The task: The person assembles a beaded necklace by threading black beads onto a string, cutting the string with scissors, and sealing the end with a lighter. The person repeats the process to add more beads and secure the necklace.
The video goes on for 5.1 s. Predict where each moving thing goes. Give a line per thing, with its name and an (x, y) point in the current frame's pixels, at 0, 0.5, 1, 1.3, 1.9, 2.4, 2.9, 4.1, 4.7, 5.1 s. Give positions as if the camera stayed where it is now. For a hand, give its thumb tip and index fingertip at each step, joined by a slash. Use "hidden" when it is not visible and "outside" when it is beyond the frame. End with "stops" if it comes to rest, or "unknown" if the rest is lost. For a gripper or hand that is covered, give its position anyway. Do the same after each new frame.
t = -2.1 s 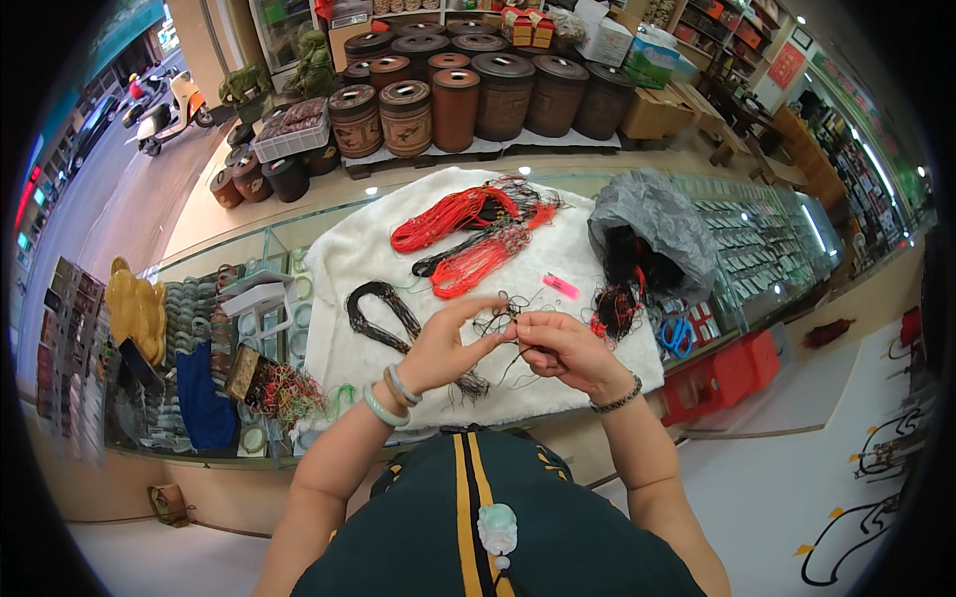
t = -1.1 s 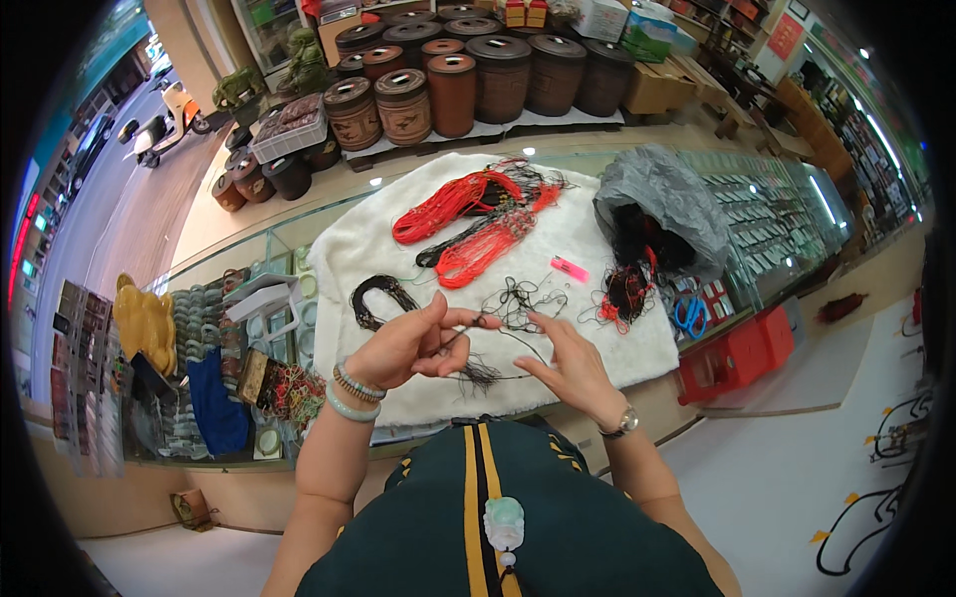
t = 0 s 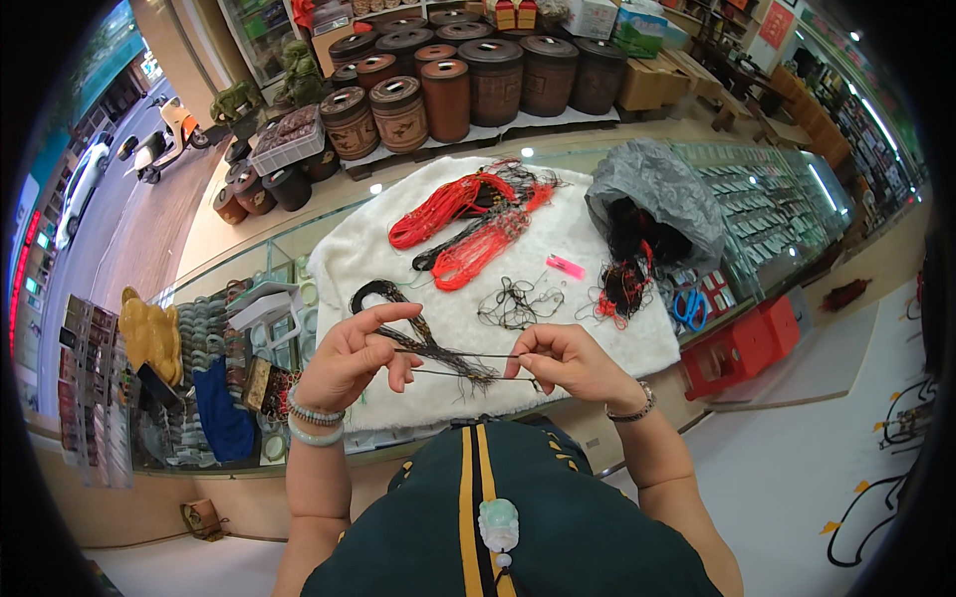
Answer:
black beaded cord: (466, 364) (454, 362) (480, 373) (493, 371) (490, 374) (494, 375) (490, 374) stops
left hand: (394, 342)/(416, 309) (368, 340)/(393, 321) (476, 382)/(489, 349) (489, 380)/(498, 367) (477, 376)/(485, 365) (480, 375)/(488, 371) (474, 370)/(486, 362) (479, 378)/(474, 348) (478, 380)/(481, 366) (473, 377)/(481, 369)
right hand: (520, 357)/(513, 363) (519, 364)/(511, 365) (502, 363)/(492, 365) (509, 360)/(497, 360) (507, 366)/(497, 362) (503, 370)/(499, 368) (506, 369)/(502, 371) (501, 367)/(497, 365) (498, 365)/(490, 362) (506, 371)/(494, 354)

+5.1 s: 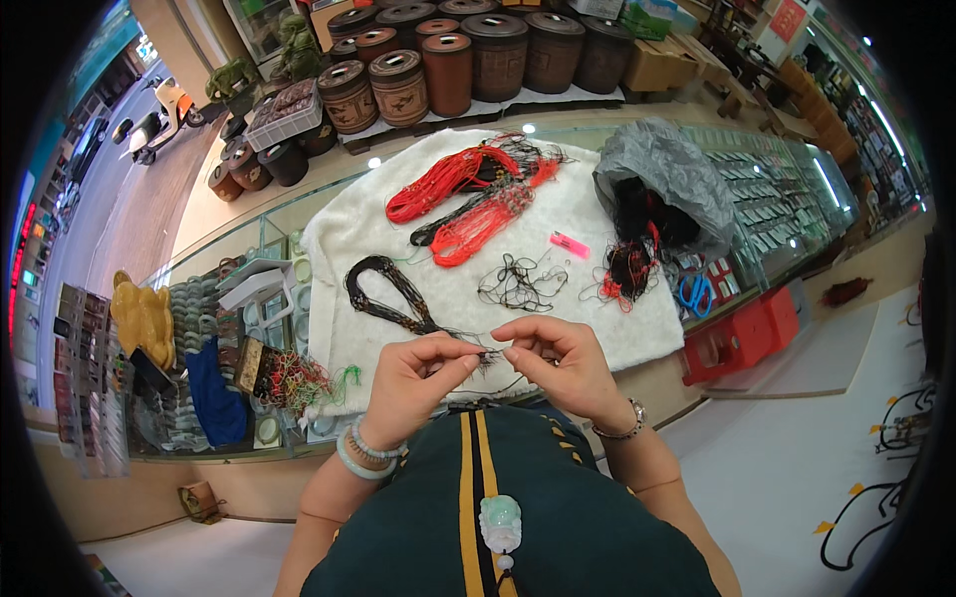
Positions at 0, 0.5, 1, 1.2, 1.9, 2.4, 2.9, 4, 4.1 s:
left hand: (474, 361)/(483, 353) (468, 360)/(481, 368) (478, 364)/(488, 363) (476, 365)/(485, 362) (486, 370)/(490, 360) (481, 370)/(487, 361) (488, 371)/(504, 347) (481, 347)/(489, 361) (473, 343)/(483, 362)
right hand: (509, 355)/(496, 337) (512, 360)/(493, 341) (503, 361)/(497, 352) (504, 362)/(497, 353) (505, 365)/(499, 354) (538, 333)/(537, 319) (524, 345)/(516, 331) (536, 325)/(505, 326) (537, 325)/(502, 327)

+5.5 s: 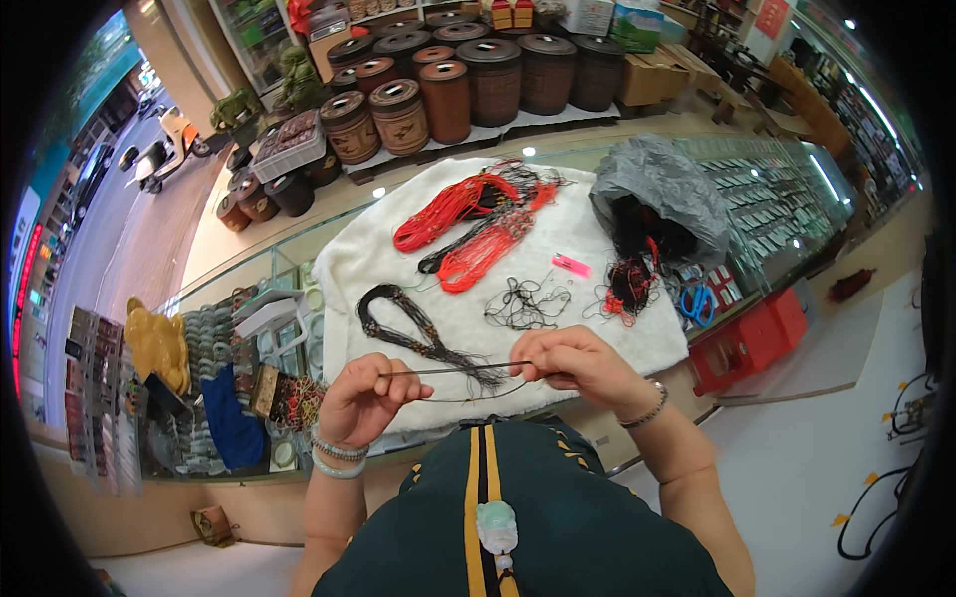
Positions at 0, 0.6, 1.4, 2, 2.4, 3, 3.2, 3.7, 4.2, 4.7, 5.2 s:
black beaded cord: (460, 379) (445, 353) (421, 358) (406, 352) (411, 367) (467, 375) (468, 380) (462, 381) (437, 370) (429, 368) (412, 333)
left hand: (371, 370)/(382, 391) (333, 344)/(372, 285) (309, 320)/(331, 263) (270, 290)/(326, 256) (338, 338)/(364, 278) (473, 364)/(477, 361) (473, 363)/(477, 358) (455, 355)/(464, 349) (328, 307)/(364, 315) (324, 291)/(394, 311) (379, 286)/(382, 294)
right hand: (539, 358)/(525, 378) (526, 358)/(502, 380) (517, 376)/(487, 368) (508, 379)/(479, 370) (495, 383)/(480, 389) (491, 372)/(478, 381) (491, 375)/(477, 383) (493, 381)/(479, 391) (531, 378)/(519, 384) (522, 386)/(510, 392) (466, 358)/(461, 364)

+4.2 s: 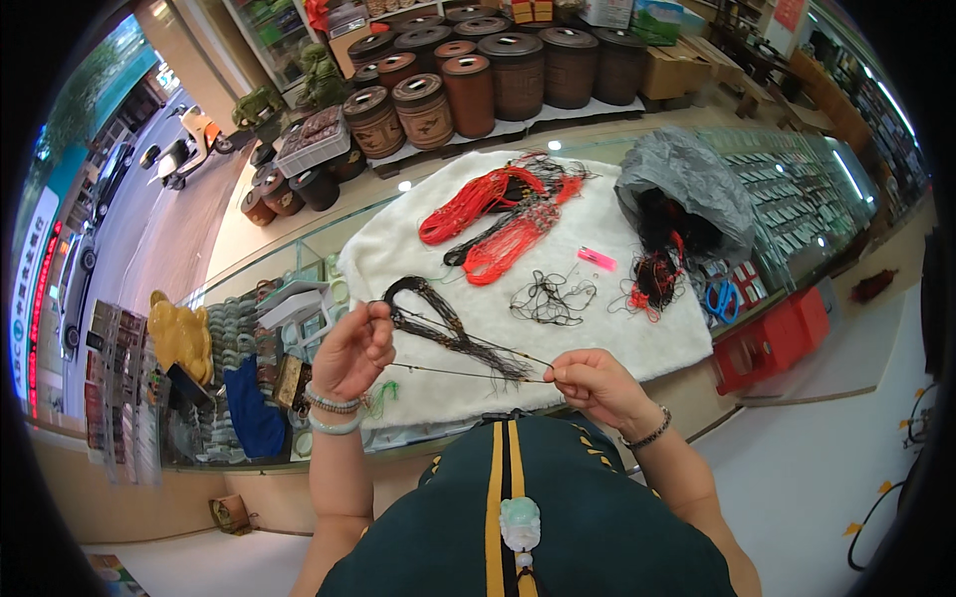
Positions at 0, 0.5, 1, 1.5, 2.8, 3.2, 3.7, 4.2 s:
black beaded cord: (460, 361) (453, 360) (437, 325) hidden hidden hidden hidden hidden
black beaded cord: hidden hidden hidden hidden (559, 307) (567, 291) (628, 268) (634, 248)
left hand: (352, 298)/(388, 306) (348, 282)/(418, 302) (405, 279)/(408, 286) (409, 287)/(402, 279) (432, 294)/(411, 261) (494, 324)/(495, 293) (511, 335)/(517, 304) (609, 253)/(613, 215)
right hand: (555, 371)/(543, 377) (546, 379)/(534, 385) (491, 351)/(485, 356) (477, 348)/(476, 358) (571, 344)/(573, 345) (587, 295)/(586, 292) (652, 245)/(645, 224) (665, 193)/(641, 174)

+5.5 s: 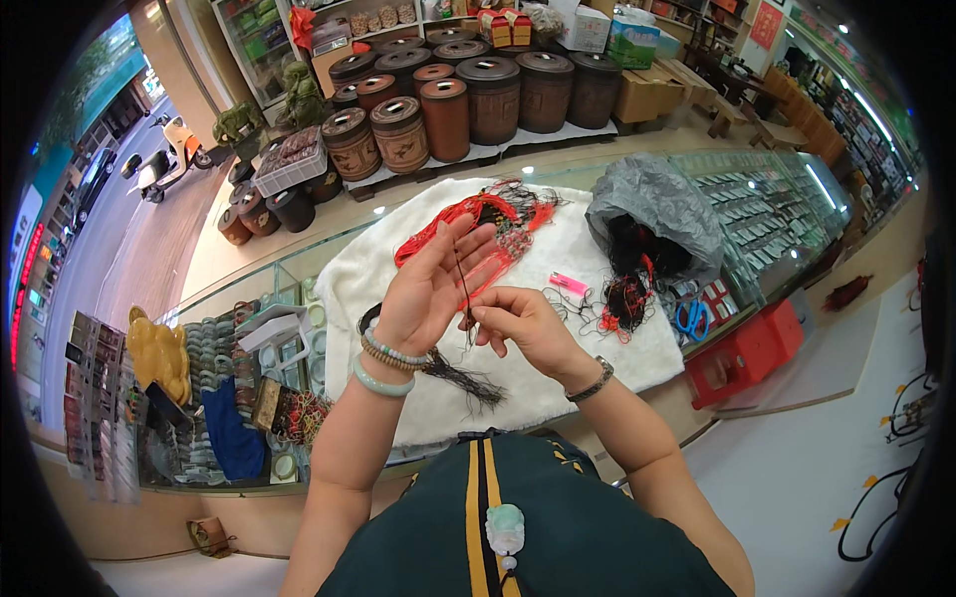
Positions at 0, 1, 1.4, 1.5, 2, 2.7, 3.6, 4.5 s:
black beaded cord: (465, 296) (475, 345) (482, 346) (479, 348) (474, 367) (469, 396) (518, 390) (428, 414)
left hand: (437, 228)/(472, 225) (469, 343)/(471, 340) (467, 349)/(470, 343) (466, 355)/(466, 352) (462, 370)/(463, 369) (468, 391)/(464, 386) (508, 402)/(508, 370) (426, 434)/(420, 386)
right hand: (479, 310)/(468, 313) (483, 337)/(477, 337) (485, 350)/(486, 349) (488, 350)/(492, 345) (493, 349)/(478, 364) (473, 377)/(473, 395) (522, 392)/(499, 386) (442, 385)/(434, 399)

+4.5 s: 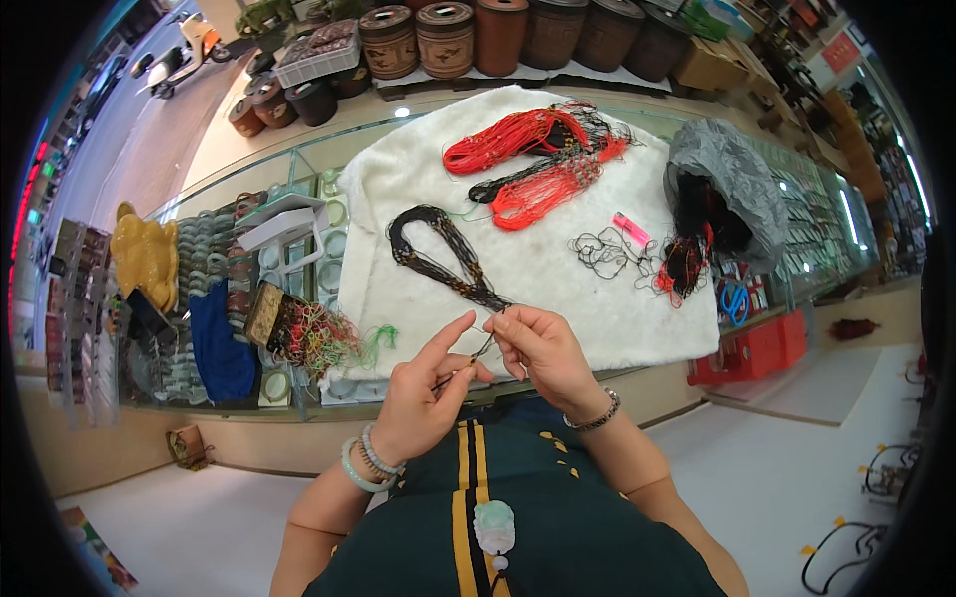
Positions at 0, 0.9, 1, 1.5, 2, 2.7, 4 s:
black beaded cord: (478, 352) (546, 349) (536, 356) (527, 337) (532, 325) (541, 318) (535, 331)
left hand: (473, 377)/(472, 317) (524, 358)/(537, 342) (517, 359)/(527, 342) (518, 332)/(514, 304) (513, 331)/(526, 309) (537, 321)/(549, 302) (515, 306)/(525, 298)
right hand: (501, 320)/(486, 334) (578, 323)/(577, 317) (563, 345)/(555, 325) (546, 342)/(529, 328) (551, 315)/(540, 318) (561, 292)/(552, 294) (731, 292)/(740, 302)

